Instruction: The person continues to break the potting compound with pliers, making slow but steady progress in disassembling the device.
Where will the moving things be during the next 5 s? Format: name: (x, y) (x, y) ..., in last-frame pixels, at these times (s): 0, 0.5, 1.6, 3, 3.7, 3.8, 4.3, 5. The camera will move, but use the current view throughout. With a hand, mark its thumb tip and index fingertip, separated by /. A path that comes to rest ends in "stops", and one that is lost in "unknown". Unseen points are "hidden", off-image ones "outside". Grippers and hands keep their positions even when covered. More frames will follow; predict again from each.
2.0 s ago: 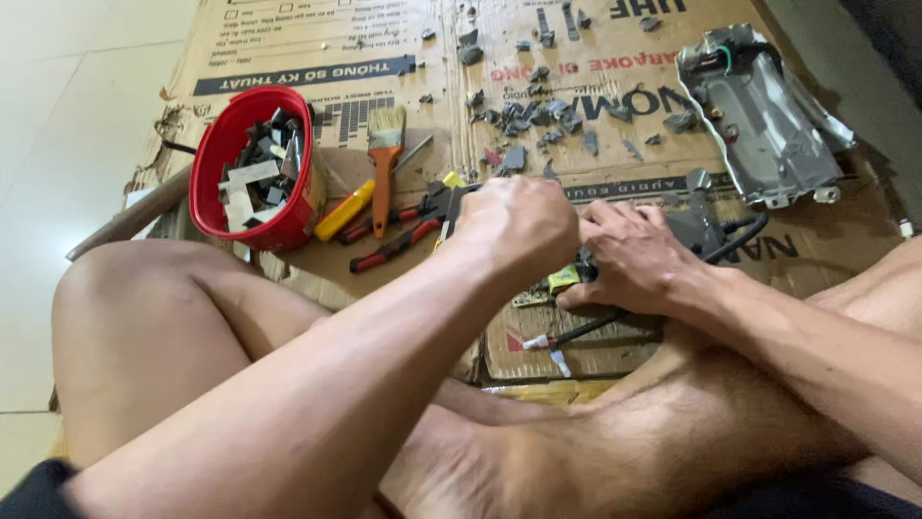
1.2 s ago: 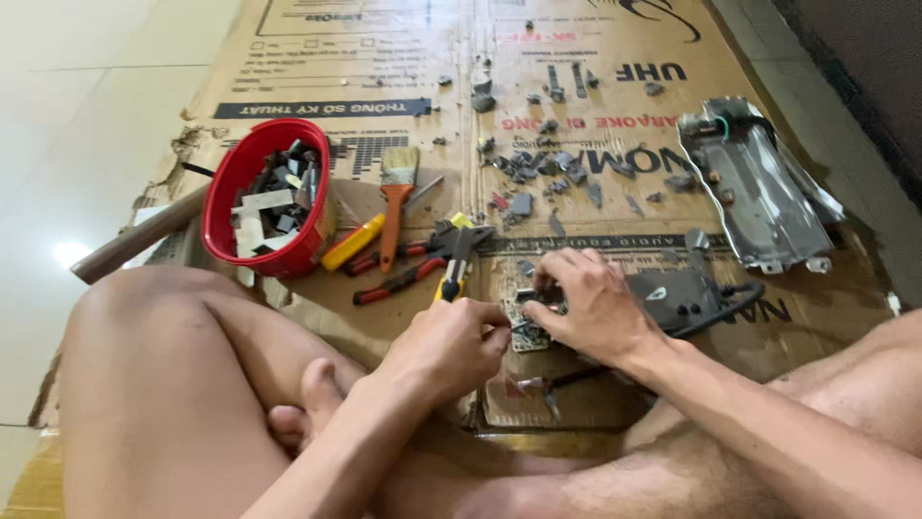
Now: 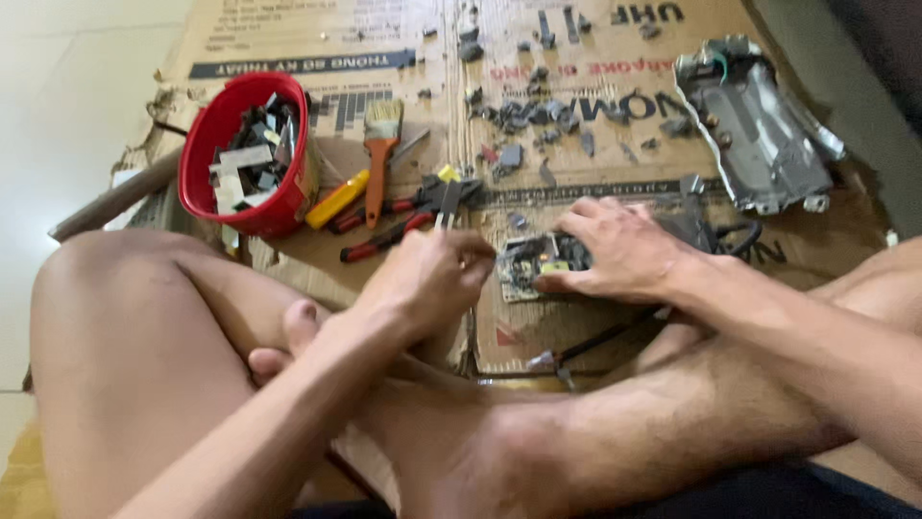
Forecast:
small screwdriver with amber handle: (497, 255) hidden (518, 265) (509, 234) (517, 281) (510, 276) (505, 260) hidden
left hand: (490, 264)/(500, 259) (501, 244)/(516, 242) (516, 277)/(524, 276) (525, 231)/(491, 219) (508, 285)/(514, 295) (497, 286)/(506, 293) (490, 273)/(497, 284) (539, 229)/(530, 234)
right hand: (546, 279)/(553, 234) (537, 295)/(553, 240) (536, 295)/(553, 240) (527, 300)/(555, 248) (534, 281)/(548, 254) (527, 276)/(539, 260) (537, 302)/(555, 238) (541, 309)/(561, 242)

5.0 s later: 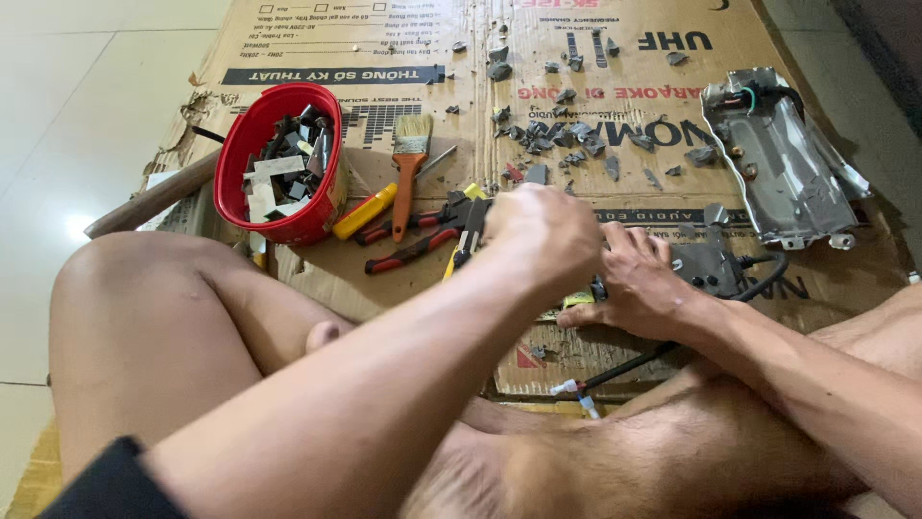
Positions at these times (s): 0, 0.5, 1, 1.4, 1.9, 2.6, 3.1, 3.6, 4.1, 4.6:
circuit board in gray potting compound with black cable: (595, 290) (587, 283) (591, 282) (592, 284) (597, 258) (585, 261) (581, 259) (579, 257) (589, 269) (586, 271)
small screwdriver with amber handle: hidden hidden (522, 296) (523, 290) (480, 265) (488, 340) stops
red and black pliers: (429, 229) (429, 229) (429, 229) (429, 229) (429, 229) (429, 229) (452, 223) (468, 256) (495, 265) (502, 273)
yellow utility knife: (460, 257) (460, 257) (460, 257) (460, 257) (460, 257) (442, 284) (409, 324) stops
left hand: (559, 247)/(549, 252) (504, 302)/(512, 302) (511, 323)/(519, 325) (513, 311)/(513, 322) (475, 281)/(476, 287) (401, 283)/(391, 271) (433, 261)/(422, 224) (428, 265)/(439, 235) (456, 271)/(460, 239) (440, 293)/(470, 243)
right hand: (556, 327)/(578, 260) (559, 322)/(574, 260) (567, 317)/(574, 257) (564, 318)/(576, 258) (555, 285)/(590, 235) (541, 271)/(584, 246) (546, 259)/(582, 246) (558, 260)/(582, 245) (569, 297)/(577, 241) (537, 302)/(571, 249)

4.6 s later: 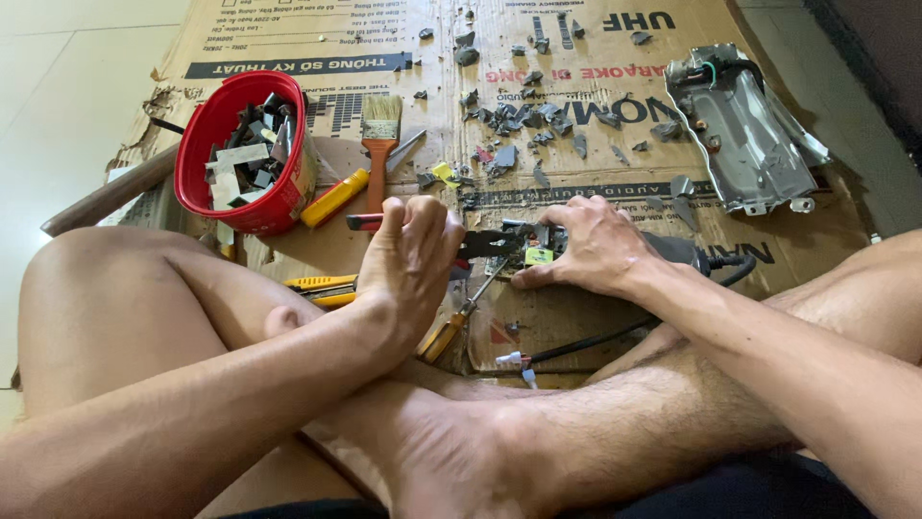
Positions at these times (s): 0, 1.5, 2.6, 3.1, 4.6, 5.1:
circuit board in gray potting compound with black cable: (556, 244) (553, 240) (569, 224) (578, 219) (560, 205) (560, 205)
red and black pliers: (467, 242) (484, 283) (512, 251) (493, 228) (405, 296) (405, 296)
left hand: (413, 272)/(440, 221) (513, 259)/(508, 274) (526, 306)/(514, 294) (479, 280)/(475, 257) (511, 243)/(514, 235) (244, 119)/(245, 104)
right hand: (509, 276)/(542, 224) (517, 263)/(548, 225) (542, 257)/(570, 203) (542, 246)/(565, 194) (530, 232)/(523, 237) (590, 163)/(586, 189)

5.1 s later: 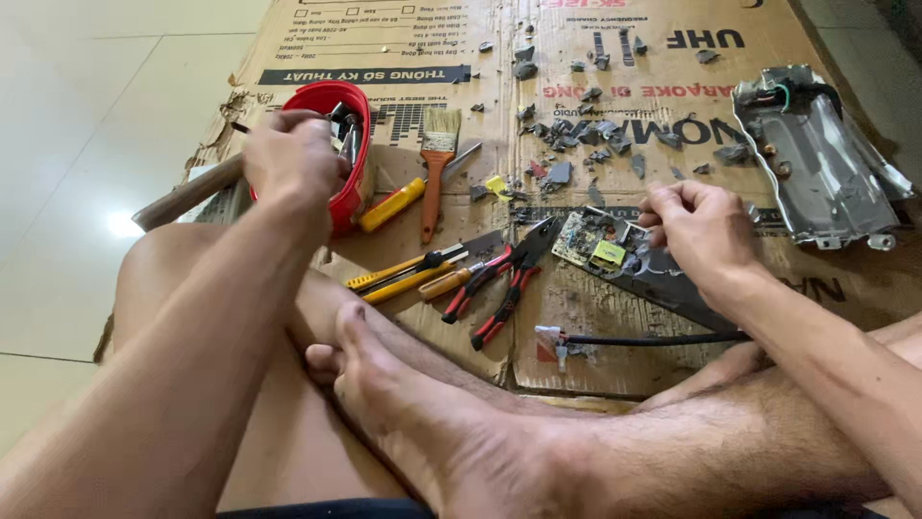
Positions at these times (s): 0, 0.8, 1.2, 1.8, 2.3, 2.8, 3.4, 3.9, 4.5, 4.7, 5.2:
circuit board in gray potting compound with black cable: (641, 264) (624, 262) (620, 263) (619, 281) stops
small screwdriver with amber handle: (452, 280) (452, 280) (452, 280) (506, 281) (560, 282) (574, 263) (569, 272) (565, 279) (554, 276) (549, 266) (543, 260)
red and black pliers: (506, 275) (502, 245) (461, 178) (438, 189) stops
left hand: (317, 133)/(318, 118) (503, 291)/(480, 248) (438, 211)/(436, 200) (467, 279)/(464, 259) (534, 296)/(547, 298) (542, 275)/(543, 277) (565, 277)/(561, 277) (547, 290)/(550, 297) (541, 272)/(546, 284) (536, 270)/(542, 284) (535, 263)/(544, 272)
right hand: (649, 187)/(641, 213) (583, 297)/(607, 232) (583, 297)/(608, 229) (587, 322)/(597, 245) (585, 329)/(593, 248) (593, 328)/(592, 250) (595, 329)/(595, 256) (593, 322)/(597, 259) (605, 315)/(592, 255) stops

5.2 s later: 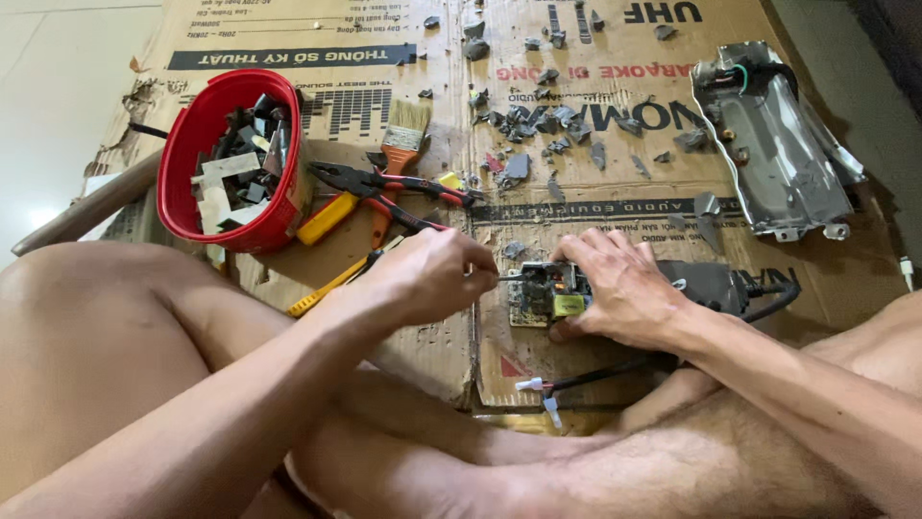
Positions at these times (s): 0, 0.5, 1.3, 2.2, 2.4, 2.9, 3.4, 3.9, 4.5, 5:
circuit board in gray potting compound with black cable: (581, 291) (576, 292) (583, 293) (603, 241) (631, 194) (583, 229) (583, 204) (588, 235) (571, 264) (588, 270)
small screwdriver with amber handle: (501, 278) (504, 276) (512, 293) (510, 295) (508, 299) (507, 301) (483, 278) (488, 338) (556, 376) (556, 376)
large screwdriver with yellow handle: (341, 206) (341, 206) (341, 206) (341, 206) (341, 206) (341, 206) (341, 206) (341, 206) (356, 219) (420, 269)
left hand: (493, 276)/(504, 283) (503, 276)/(498, 287) (500, 296)/(499, 304) (504, 310)/(502, 310) (505, 310)/(494, 321) (502, 315)/(503, 313) (478, 304)/(479, 288) (482, 316)/(479, 326) (362, 241)/(340, 253) (417, 296)/(415, 316)
right hand: (566, 325)/(555, 259) (571, 322)/(553, 260) (564, 328)/(556, 261) (588, 282)/(613, 220) (596, 241)/(664, 166) (575, 261)/(594, 223) (566, 228)/(589, 198) (565, 273)/(607, 214) (533, 313)/(550, 232) (545, 286)/(530, 226)

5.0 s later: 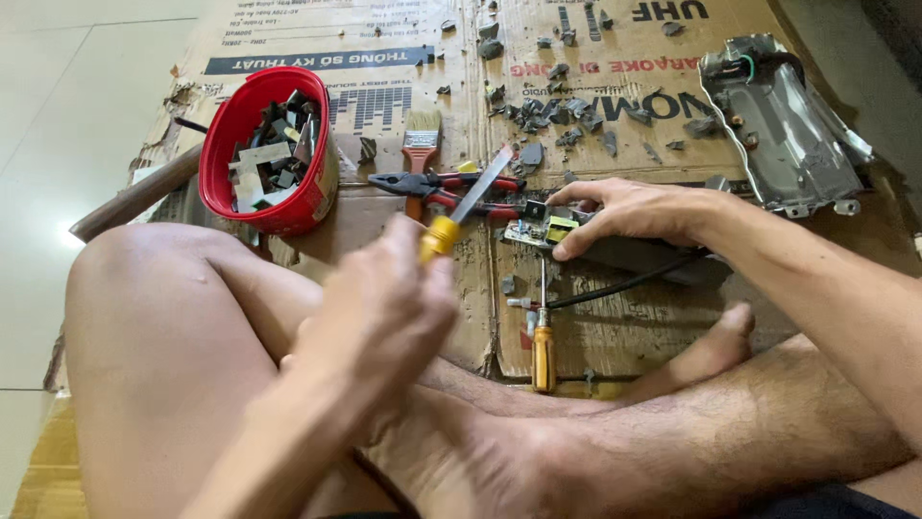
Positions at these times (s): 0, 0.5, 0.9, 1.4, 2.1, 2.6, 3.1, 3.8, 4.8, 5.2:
circuit board in gray potting compound with black cable: (602, 242) (628, 240) (629, 236) (637, 262) (638, 265) (639, 267) (626, 234) stops
large screwdriver with yellow handle: (444, 234) (529, 267) (534, 269) (532, 270) (530, 270) (543, 269) (551, 282) (550, 281) (568, 286) (540, 273)
left hand: (441, 255)/(439, 278) (527, 294)/(518, 282) (532, 289)/(526, 276) (528, 289)/(521, 270) (533, 290)/(522, 270) (527, 302)/(528, 264) (576, 292)/(551, 311) (566, 290)/(538, 301) (570, 258)/(592, 291) (553, 290)/(531, 295)
right hand: (561, 254)/(545, 206) (583, 273)/(605, 210) (592, 265)/(604, 210) (599, 260)/(606, 210) (602, 259)/(603, 217) (595, 263)/(603, 212) (583, 265)/(598, 208) (585, 268)/(600, 204) stops

